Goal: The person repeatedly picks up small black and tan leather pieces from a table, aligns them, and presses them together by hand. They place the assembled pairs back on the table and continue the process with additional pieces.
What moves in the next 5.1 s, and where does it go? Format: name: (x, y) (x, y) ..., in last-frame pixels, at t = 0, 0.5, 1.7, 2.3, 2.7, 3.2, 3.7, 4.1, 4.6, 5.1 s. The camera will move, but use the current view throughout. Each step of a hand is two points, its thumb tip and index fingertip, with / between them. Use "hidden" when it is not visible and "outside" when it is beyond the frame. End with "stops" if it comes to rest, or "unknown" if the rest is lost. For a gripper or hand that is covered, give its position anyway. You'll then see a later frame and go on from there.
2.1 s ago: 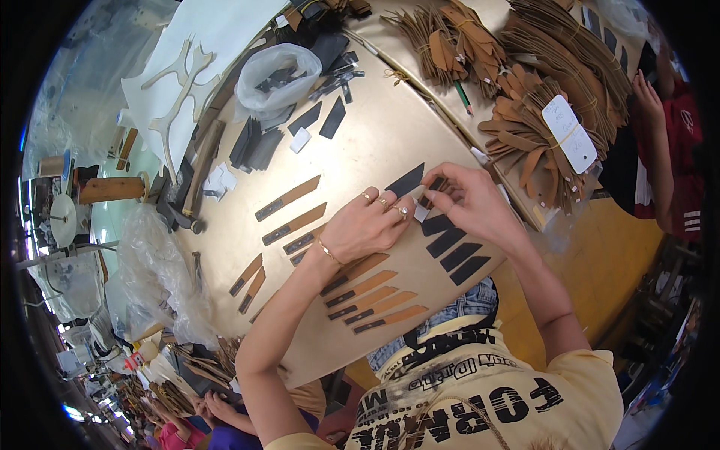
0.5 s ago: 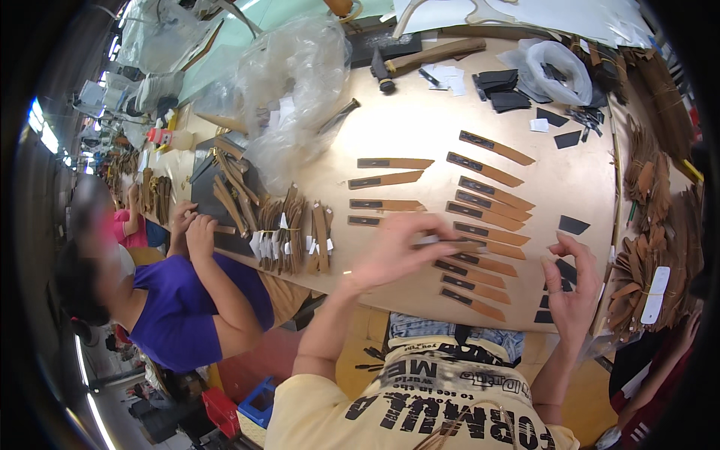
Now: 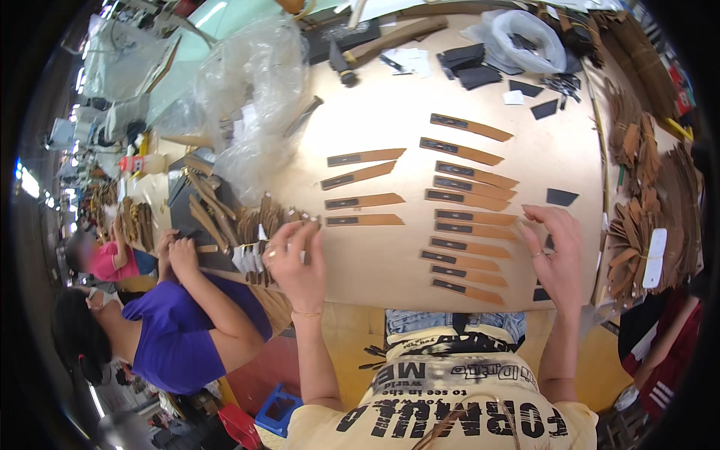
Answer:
tan leather strip: (364, 220) (372, 208) (548, 202) (548, 199) (548, 199) (549, 199) (549, 199) (545, 199) (557, 197) (551, 196)
left hand: (322, 237)/(315, 226) (377, 226)/(382, 216) (524, 200)/(521, 196) (523, 199)/(524, 195) (524, 201)/(537, 196) (523, 207)/(534, 198) (522, 206)/(533, 199) (522, 206)/(533, 199) (523, 194)/(532, 186) (528, 195)/(534, 180)
right hand: (526, 231)/(530, 211) (581, 243)/(589, 225) (565, 208)/(574, 198) (564, 206)/(576, 195) (563, 207)/(576, 195) (574, 211)/(586, 198) (574, 210)/(589, 199) (566, 223)/(567, 200) (543, 226)/(557, 193) (540, 201)/(547, 190)

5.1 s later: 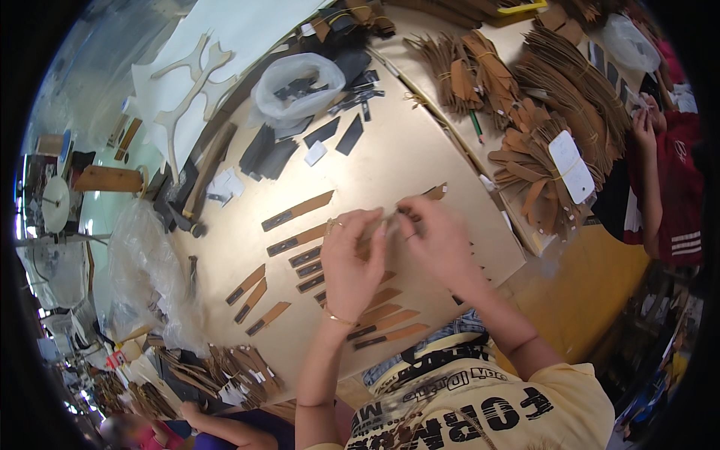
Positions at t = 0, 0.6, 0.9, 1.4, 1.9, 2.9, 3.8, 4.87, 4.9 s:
black angled piece: (414, 203) (410, 209) (411, 209) (414, 208) (418, 206) (415, 203) (421, 195) stops
left hand: (383, 229)/(379, 211) (400, 222)/(394, 215) (397, 216)/(393, 211) (399, 213)/(393, 211) (403, 214)/(396, 212) (380, 234)/(398, 218) (417, 246)/(426, 215) (424, 242)/(428, 206) (424, 242)/(428, 206)
right hand: (404, 219)/(404, 203) (419, 206)/(419, 199) (421, 207)/(422, 201) (423, 209)/(425, 204) (432, 196)/(434, 193) (426, 197)/(427, 191) (445, 209)/(443, 186) (446, 191)/(455, 178) (446, 191)/(455, 178)

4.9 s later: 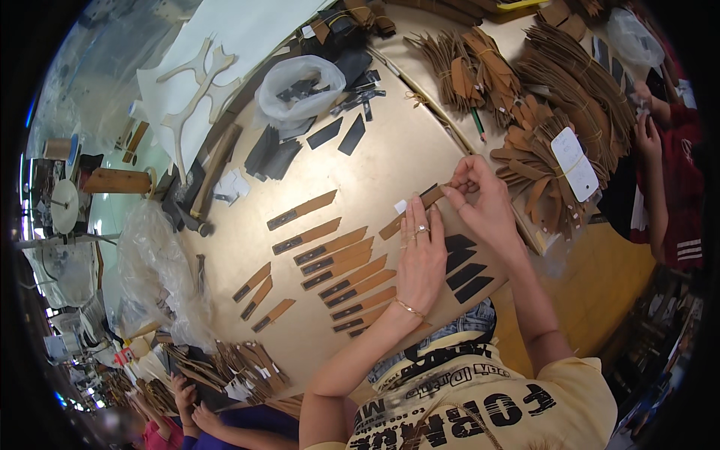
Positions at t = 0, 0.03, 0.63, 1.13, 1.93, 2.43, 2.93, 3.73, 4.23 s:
tan leather strip: (414, 210) (414, 210) (412, 211) (413, 204) (345, 281) (326, 323) (325, 325) (338, 320) (339, 315)
left hand: (427, 240)/(431, 205) (428, 240)/(431, 205) (428, 238)/(431, 205) (414, 212)/(401, 189) (346, 284)/(340, 281) (338, 325)/(323, 317) (322, 327)/(325, 319) (343, 333)/(297, 297) (338, 321)/(314, 303)
right hand: (448, 190)/(457, 177) (448, 189)/(457, 176) (450, 202)/(440, 188) (456, 205)/(441, 188) (406, 253)/(394, 229) (336, 320)/(319, 309) (339, 325)/(325, 314) (347, 317)/(334, 284) (350, 317)/(330, 269)

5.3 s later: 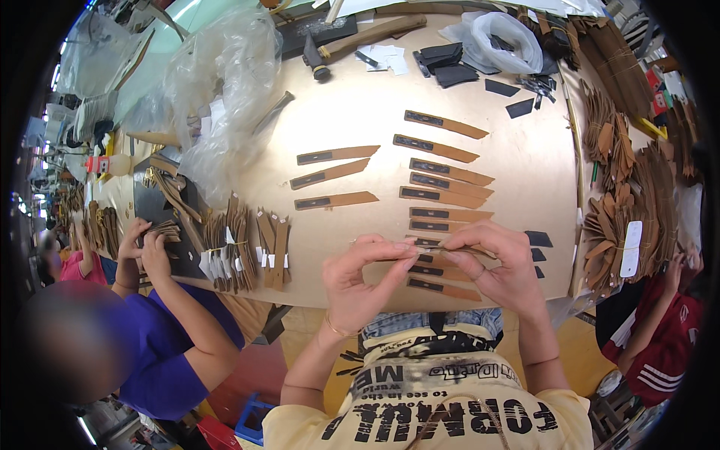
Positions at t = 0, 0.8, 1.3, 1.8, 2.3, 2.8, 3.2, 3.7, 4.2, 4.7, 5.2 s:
tan leather strip: (430, 249) (430, 243) (430, 244) (420, 254) (267, 249) (262, 242) hidden hidden hidden hidden hidden
tan leather strip: (336, 200) (336, 200) (336, 200) (336, 200) (336, 200) (320, 201) (482, 241) (482, 227) (514, 239) (513, 232) (507, 190)
black angled piece: (539, 238) (539, 238) (539, 238) (539, 238) (539, 238) (539, 238) (539, 238) (526, 226) (535, 207) stops
left hand: (408, 262)/(407, 247) (411, 255)/(403, 234) (419, 254)/(408, 227) (415, 264)/(409, 241) (267, 258)/(250, 252) (271, 244)/(254, 235) (469, 241)/(472, 232) (470, 229)/(474, 221) (514, 245)/(516, 240) (503, 238)/(506, 221) (493, 201)/(496, 184)
right hand: (448, 257)/(450, 244) (448, 255)/(445, 236) (437, 261)/(443, 235) (429, 261)/(438, 206) (391, 215)/(390, 188) (329, 210)/(334, 202) (530, 236)/(524, 214) (527, 234)/(542, 220) (547, 215)/(550, 204) (531, 234)/(536, 212) (538, 172)/(540, 146)

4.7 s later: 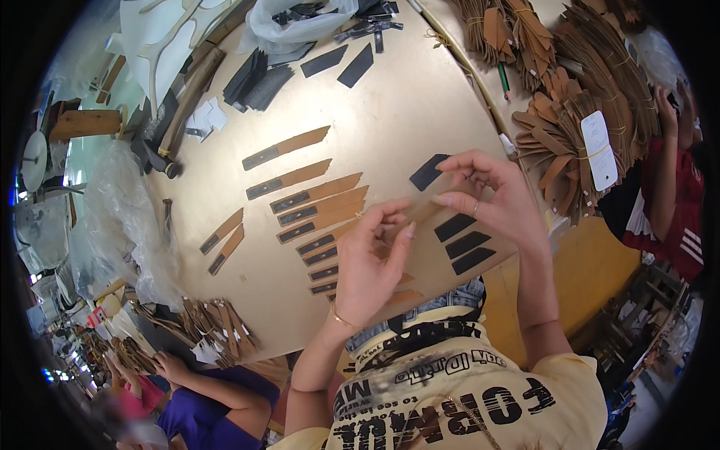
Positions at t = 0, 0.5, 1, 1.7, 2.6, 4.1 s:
tan leather strip: (420, 214) (374, 183) (339, 207) (325, 221) (296, 238) (318, 242)
black angled piece: (356, 66) (356, 66) (409, 113) hidden hidden hidden
black angled piece: (324, 61) (324, 61) (324, 61) (397, 106) (376, 128) (398, 107)
black angled piece: hidden hidden hidden hidden (263, 70) (376, 84)
left hand: (410, 227)/(406, 205) (361, 207)/(357, 185) (324, 239)/(316, 217) (312, 253)/(303, 235) (289, 269)/(278, 255) (302, 278)/(291, 267)
right hand: (444, 205)/(441, 173) (411, 133)/(402, 97) (382, 173)/(392, 118) (390, 156)/(382, 106) (258, 81)/(256, 64) (385, 193)/(396, 125)

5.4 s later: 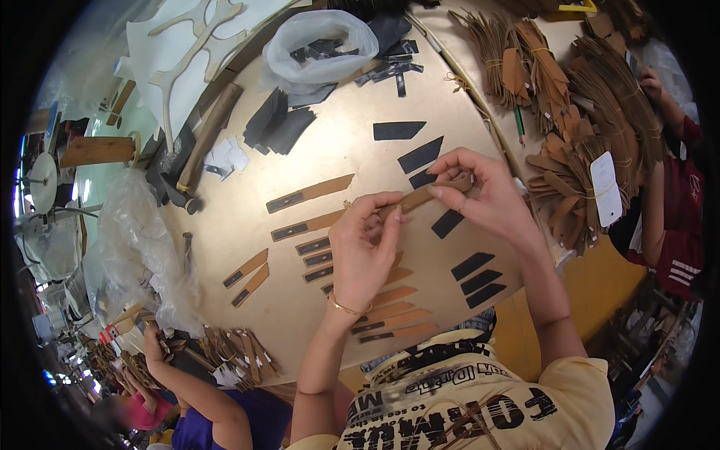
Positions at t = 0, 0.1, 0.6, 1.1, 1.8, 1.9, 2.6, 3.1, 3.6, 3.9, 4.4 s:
tan leather strip: (416, 199) (418, 193) (420, 189) (420, 188) (422, 185) (424, 184) (423, 182) (425, 180) (424, 180) (423, 181) (424, 174)
black angled piece: (423, 178) (423, 178) (423, 178) (423, 178) (423, 178) (423, 178) (423, 178) (423, 178) (423, 178) (433, 178) (439, 164)
left hand: (398, 212)/(396, 199) (397, 211)/(399, 198) (399, 212)/(411, 194) (397, 210)/(409, 192) (397, 221)/(414, 188) (398, 220)/(414, 189) (398, 220)/(411, 187) (397, 219)/(414, 189) (398, 218)/(411, 189) (396, 215)/(412, 190) (400, 201)/(398, 181)
right hand: (437, 192)/(436, 174) (436, 188)/(435, 169) (437, 185)/(442, 158) (434, 184)/(442, 154) (453, 174)/(460, 139) (454, 171)/(462, 138) (460, 162)/(477, 140) (457, 161)/(475, 138) (457, 164)/(476, 143) (460, 174)/(457, 156) (429, 214)/(422, 186)

